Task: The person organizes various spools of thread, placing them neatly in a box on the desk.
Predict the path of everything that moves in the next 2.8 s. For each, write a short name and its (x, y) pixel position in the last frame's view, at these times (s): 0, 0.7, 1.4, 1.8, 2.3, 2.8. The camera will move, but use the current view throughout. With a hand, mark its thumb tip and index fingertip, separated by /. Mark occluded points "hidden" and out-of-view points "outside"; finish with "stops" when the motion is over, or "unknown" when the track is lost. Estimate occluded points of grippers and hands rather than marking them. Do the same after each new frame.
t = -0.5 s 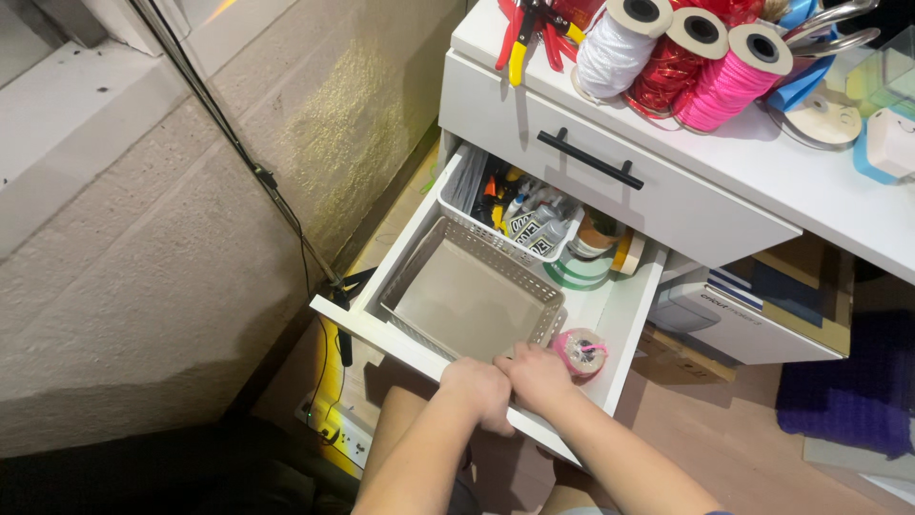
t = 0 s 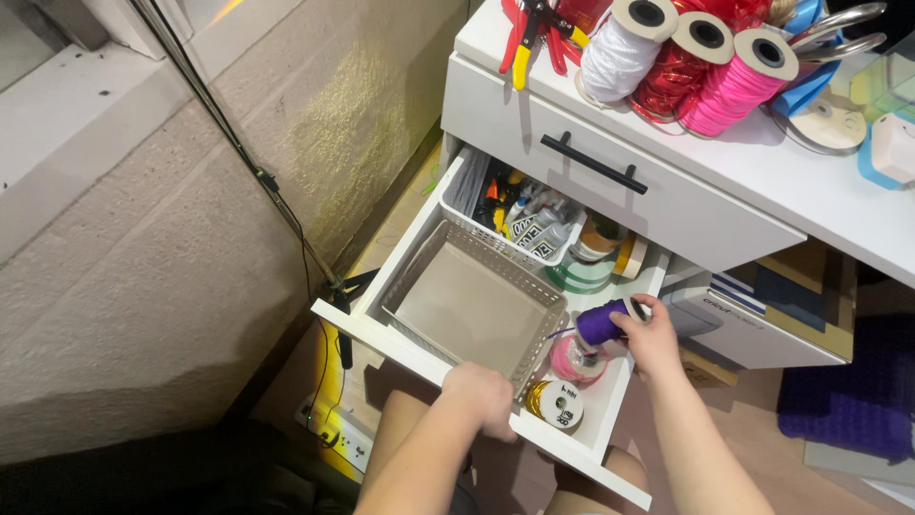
purple thread spool: (608, 320) (592, 304) (567, 328) stops
large hot pink thread spool: (739, 83) (739, 83) (739, 83) (739, 83) (747, 86) (774, 163)
right hand: (611, 315)/(627, 299) (586, 304)/(608, 291) (562, 330)/(581, 316) (636, 284)/(633, 274) (731, 112)/(785, 88) (776, 180)/(848, 139)

